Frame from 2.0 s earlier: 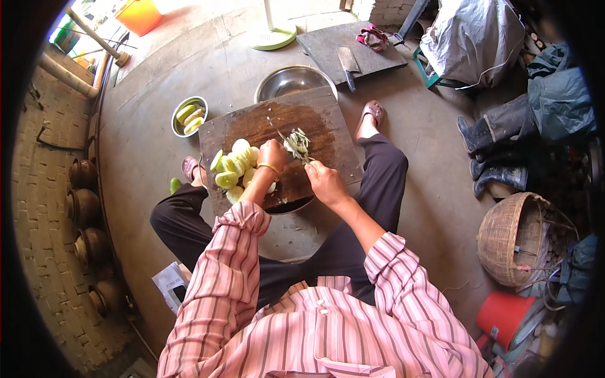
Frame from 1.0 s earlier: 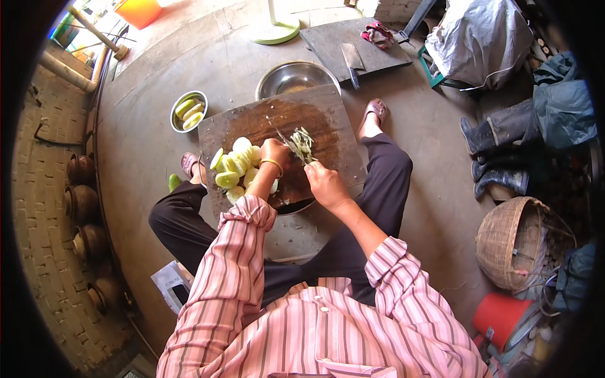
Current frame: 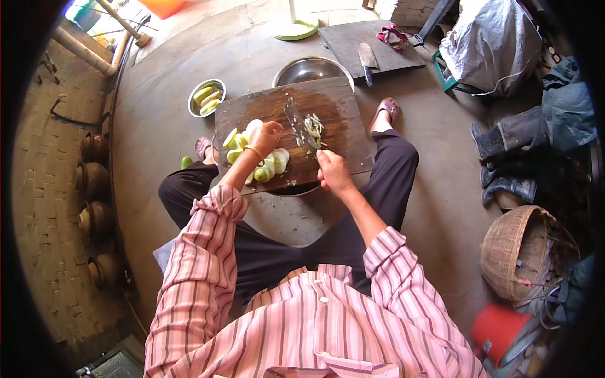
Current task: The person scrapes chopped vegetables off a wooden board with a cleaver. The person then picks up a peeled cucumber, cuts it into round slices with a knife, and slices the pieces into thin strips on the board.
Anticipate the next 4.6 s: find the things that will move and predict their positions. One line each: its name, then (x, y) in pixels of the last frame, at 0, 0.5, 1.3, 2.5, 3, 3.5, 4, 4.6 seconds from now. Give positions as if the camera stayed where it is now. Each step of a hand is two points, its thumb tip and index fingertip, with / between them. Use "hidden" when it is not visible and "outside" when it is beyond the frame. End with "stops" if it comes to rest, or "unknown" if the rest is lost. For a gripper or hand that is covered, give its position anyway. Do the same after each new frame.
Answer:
steel cleaver: (301, 128) (325, 127) (310, 137) (314, 136) (314, 129) (308, 128) stops
round cucumber slices: (265, 171) (262, 166) (266, 156) (310, 142) stops
left hand: (279, 132)/(282, 130) (264, 176)/(267, 162) (272, 162)/(270, 149) (312, 161)/(317, 147) (313, 158)/(319, 147) (314, 160)/(317, 149) (319, 165)/(318, 148) (312, 160)/(316, 148)
right hand: (322, 152)/(317, 160) (344, 149)/(340, 156) (331, 159)/(328, 172) (330, 157)/(334, 160) (331, 150)/(337, 156) (327, 148)/(336, 159) stops

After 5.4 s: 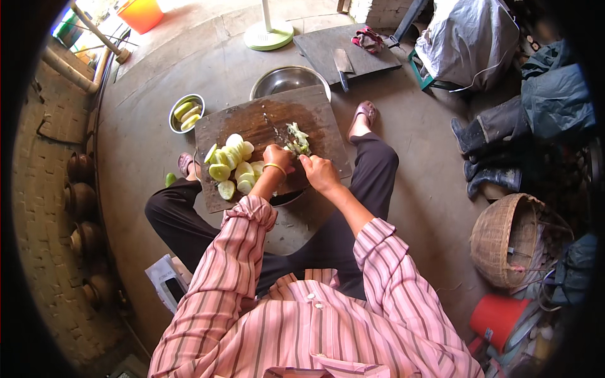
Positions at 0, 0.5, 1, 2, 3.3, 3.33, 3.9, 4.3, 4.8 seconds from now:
steel cleaver: (283, 137) (281, 141) (278, 142) (277, 144) (276, 147) (276, 147) (281, 154) (283, 144) (286, 148)
left hand: (290, 153)/(289, 157) (289, 155)/(289, 158) (289, 157)/(289, 159) (287, 158)/(287, 162) (287, 159)/(287, 164) (287, 159)/(287, 164) (253, 165)/(255, 160) (246, 191)/(243, 179) (253, 187)/(247, 182)
right hand: (304, 156)/(311, 167) (302, 161)/(311, 172) (300, 162)/(310, 173) (297, 164)/(308, 174) (299, 165)/(307, 175) (298, 166)/(307, 176) (303, 166)/(308, 178) (306, 161)/(312, 172) (306, 165)/(314, 175)

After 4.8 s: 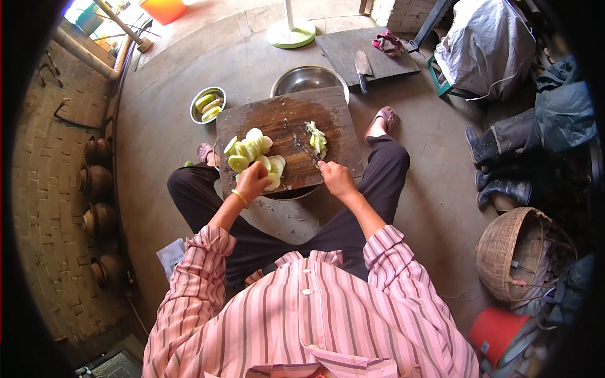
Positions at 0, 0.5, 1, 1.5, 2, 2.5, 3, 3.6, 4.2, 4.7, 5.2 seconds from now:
round cucumber slices: (263, 165) (299, 149) (301, 148) (299, 148) stops
left hand: (269, 179)/(264, 174) (296, 157)/(298, 150) (301, 164)/(305, 156) (299, 164)/(304, 155) (297, 165)/(303, 155) (297, 165)/(301, 158) (296, 164)/(300, 157) (297, 164)/(302, 156) (297, 166)/(303, 156) (294, 165)/(299, 154) (297, 166)/(301, 160)

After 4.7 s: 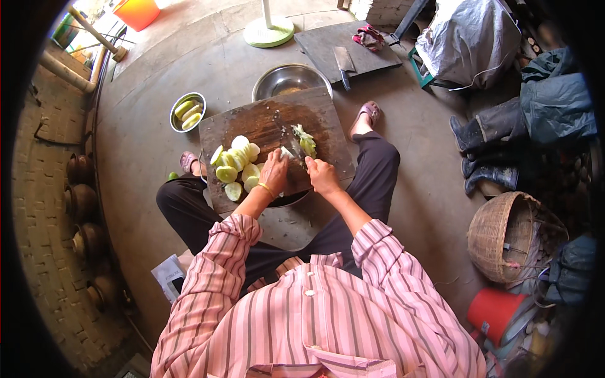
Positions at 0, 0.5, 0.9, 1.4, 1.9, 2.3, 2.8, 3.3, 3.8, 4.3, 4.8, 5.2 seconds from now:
steel cleaver: (291, 138) (290, 152) (292, 144) (289, 146) (286, 152) (287, 147) (283, 153) (281, 154) (280, 155) (279, 156) (283, 154) (295, 148)
left hand: (284, 170)/(288, 158) (286, 171)/(289, 164) (288, 172)/(291, 166) (285, 174)/(291, 162) (286, 177)/(289, 165) (286, 175)/(290, 163) (284, 177)/(288, 165) (282, 178)/(288, 166) (282, 180)/(287, 167) (276, 165)/(276, 162) (266, 166)/(266, 162) (253, 189)/(249, 176)
right hand: (308, 159)/(313, 171) (311, 172)/(321, 182) (309, 166)/(316, 175) (308, 166)/(315, 175) (307, 170)/(314, 179) (307, 169)/(313, 178) (304, 171)/(311, 180) (303, 173)/(310, 182) (300, 175)/(309, 184) (299, 175)/(308, 184) (303, 173)/(306, 184) (315, 167)/(320, 180)

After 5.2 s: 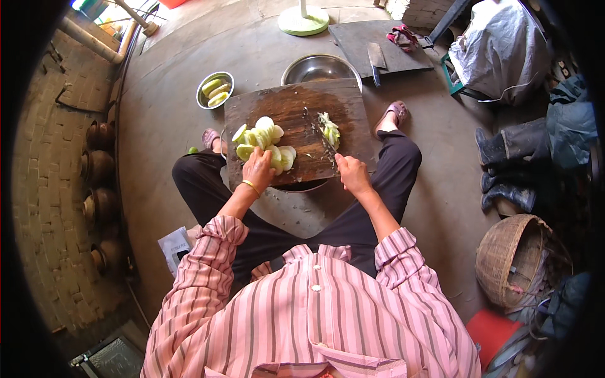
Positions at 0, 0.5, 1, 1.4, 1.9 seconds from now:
round cucumber slices: (271, 157) (300, 155) (312, 143) (312, 141) (316, 141)
left hand: (273, 170)/(271, 157) (298, 152)/(293, 151) (313, 154)/(317, 147) (314, 156)/(317, 152) (312, 158)/(320, 148)

